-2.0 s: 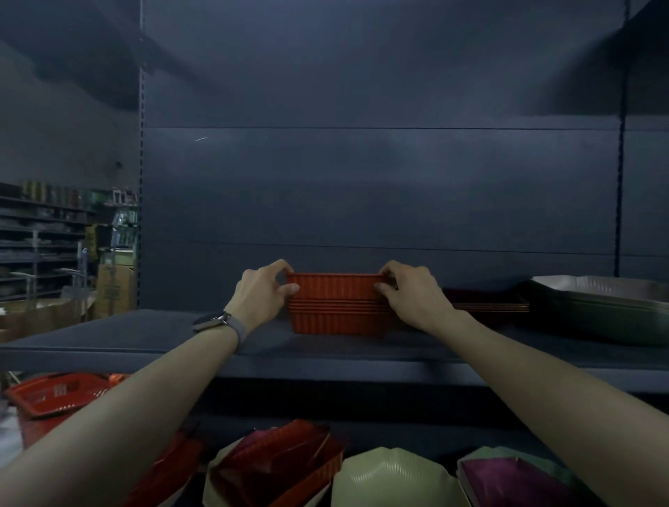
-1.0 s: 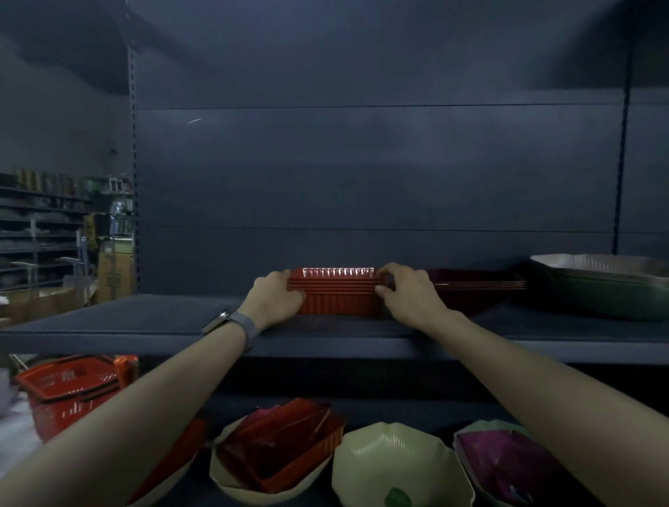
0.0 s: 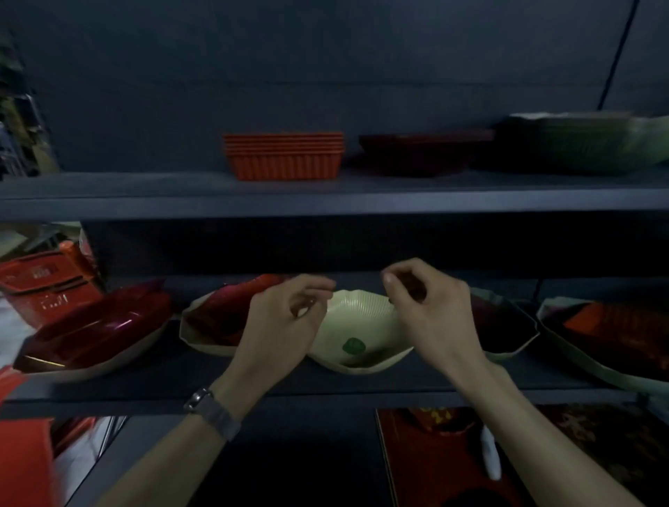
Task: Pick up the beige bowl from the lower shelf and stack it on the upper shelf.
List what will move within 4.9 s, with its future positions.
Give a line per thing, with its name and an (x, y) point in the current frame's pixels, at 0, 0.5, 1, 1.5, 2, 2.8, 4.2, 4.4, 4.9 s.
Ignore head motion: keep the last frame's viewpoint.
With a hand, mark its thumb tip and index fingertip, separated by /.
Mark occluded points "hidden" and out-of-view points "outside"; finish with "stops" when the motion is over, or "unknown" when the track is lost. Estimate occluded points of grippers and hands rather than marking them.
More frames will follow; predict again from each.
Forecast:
beige octagonal bowl: (359, 331) (359, 331) (356, 332) (358, 335) (363, 343) (642, 389) outside outside (622, 107)
left hand: (320, 300)/(334, 287) (338, 362)/(320, 335) (355, 376)/(333, 354) (354, 379)/(332, 365) (356, 401)/(329, 383) outside/(585, 421) outside outside/(635, 30) (590, 88)/(557, 93)
right hand: (389, 277)/(384, 282) (386, 358)/(395, 343) (380, 372)/(398, 348) (379, 374)/(399, 358) (387, 398)/(409, 376) outside outside outside outside

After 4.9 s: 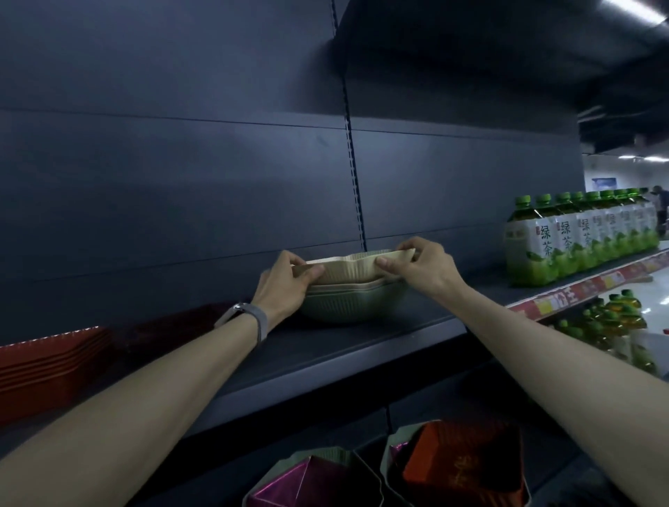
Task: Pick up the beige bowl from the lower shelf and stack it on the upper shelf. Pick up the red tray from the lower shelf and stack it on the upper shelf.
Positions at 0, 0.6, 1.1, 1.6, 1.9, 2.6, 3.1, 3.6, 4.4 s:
red ribbed rectangular tray: (464, 461) (464, 461) (464, 461) (464, 461) (464, 461) (464, 461) (466, 470) (463, 464) outside
left hand: (320, 263)/(304, 265) (332, 286)/(311, 277) (337, 279)/(316, 272) (339, 276)/(310, 264) (357, 290)/(343, 266) outside/(433, 489) (412, 485)/(417, 464) (413, 483)/(415, 487) outside
right hand: (378, 258)/(397, 252) (374, 281)/(394, 258) (379, 274)/(394, 262) (386, 273)/(400, 261) (400, 289)/(401, 281) (482, 486)/(478, 458) outside/(510, 493) outside/(509, 490) outside

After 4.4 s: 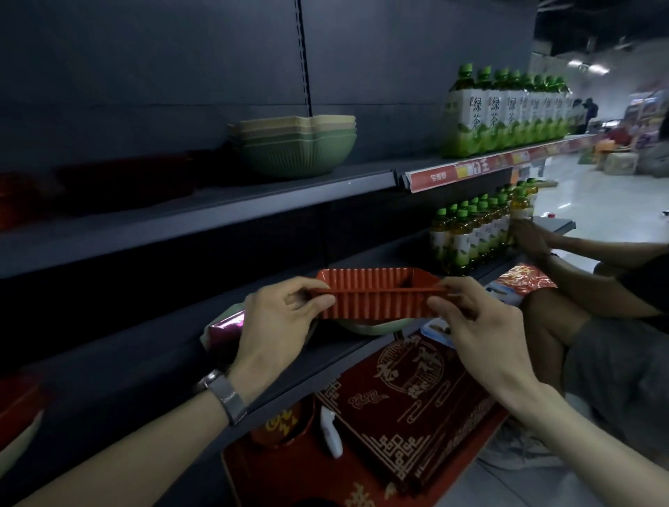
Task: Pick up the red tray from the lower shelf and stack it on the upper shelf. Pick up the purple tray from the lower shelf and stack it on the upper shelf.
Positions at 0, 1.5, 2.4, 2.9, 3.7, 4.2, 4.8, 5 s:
red ribbed rectangular tray: (378, 294) outside outside outside outside outside stops
left hand: (331, 301)/(330, 289) outside outside outside outside outside (199, 369)/(214, 359) (213, 360)/(224, 346)
right hand: (435, 300)/(437, 287) outside outside outside outside (33, 220)/(24, 215) (265, 354)/(259, 344) (281, 362)/(279, 349)

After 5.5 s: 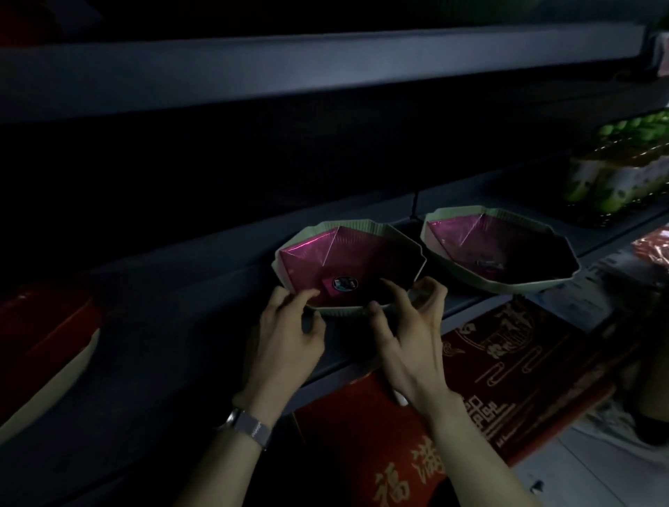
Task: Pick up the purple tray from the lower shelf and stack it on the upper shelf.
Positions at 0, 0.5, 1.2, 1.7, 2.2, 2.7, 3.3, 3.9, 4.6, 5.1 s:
translucent purple faceted tray: (349, 268) (349, 273) (354, 264) (356, 286) (358, 304) (255, 135) hidden outside outside outside
left hand: (317, 312)/(318, 289) (316, 310)/(317, 309) (318, 305)/(316, 295) (340, 385)/(318, 347) outside unknown
right hand: (374, 302)/(381, 281) (382, 302)/(389, 305) (405, 295)/(407, 301) (451, 352)/(451, 347) outside unknown

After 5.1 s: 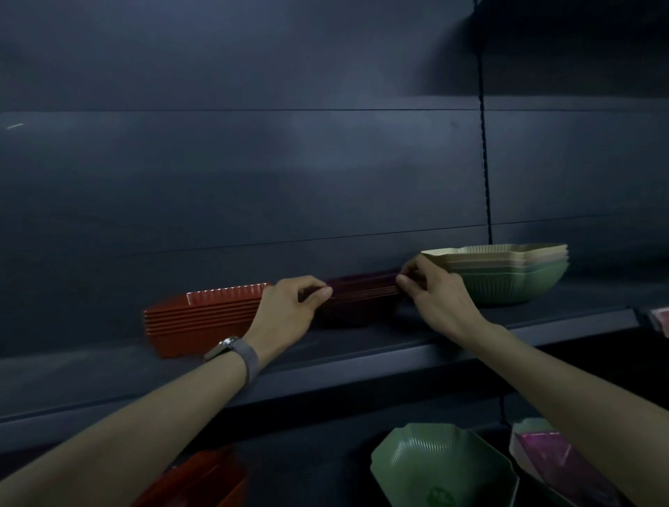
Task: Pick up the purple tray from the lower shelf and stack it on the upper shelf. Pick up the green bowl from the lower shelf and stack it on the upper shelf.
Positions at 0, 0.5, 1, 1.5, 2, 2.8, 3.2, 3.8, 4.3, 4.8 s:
green octagonal bowl: (444, 470) (444, 470) (444, 470) (444, 470) (444, 470) (441, 479) (439, 482) (449, 484) (492, 490) (588, 503)
left hand: (329, 287)/(330, 294) (333, 296)/(323, 285) (330, 300)/(321, 286) (328, 296)/(316, 286) (414, 436)/(430, 433) outside outside outside outside/(418, 479) outside
right hand: (399, 276)/(404, 280) (397, 285)/(398, 281) (398, 284)/(404, 271) (405, 279)/(409, 281) (498, 381)/(494, 381) outside/(494, 497) outside outside outside outside

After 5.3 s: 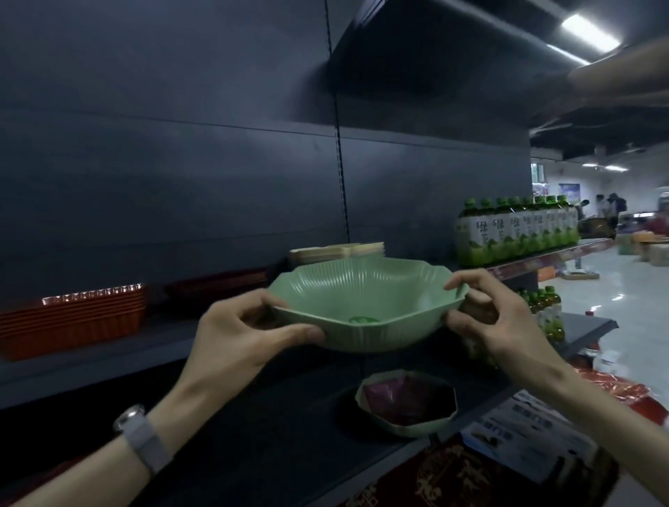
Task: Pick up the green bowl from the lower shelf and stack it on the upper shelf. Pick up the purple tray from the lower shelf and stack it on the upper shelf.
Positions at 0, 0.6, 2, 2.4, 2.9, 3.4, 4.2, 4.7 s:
green octagonal bowl: (366, 304) (354, 197) (339, 245) stops
left hand: (321, 334)/(299, 319) (328, 193)/(308, 197) (327, 244)/(314, 245) (324, 245)/(310, 249) (322, 246)/(305, 242) (358, 272)/(359, 257) (371, 398)/(380, 394) (366, 415)/(377, 408)
right hand: (448, 320)/(448, 294) (406, 183)/(414, 163) (358, 237)/(371, 234) (354, 242)/(364, 240) (358, 246)/(370, 234) (385, 263)/(381, 265) (419, 398)/(417, 401) (416, 413)/(418, 419)

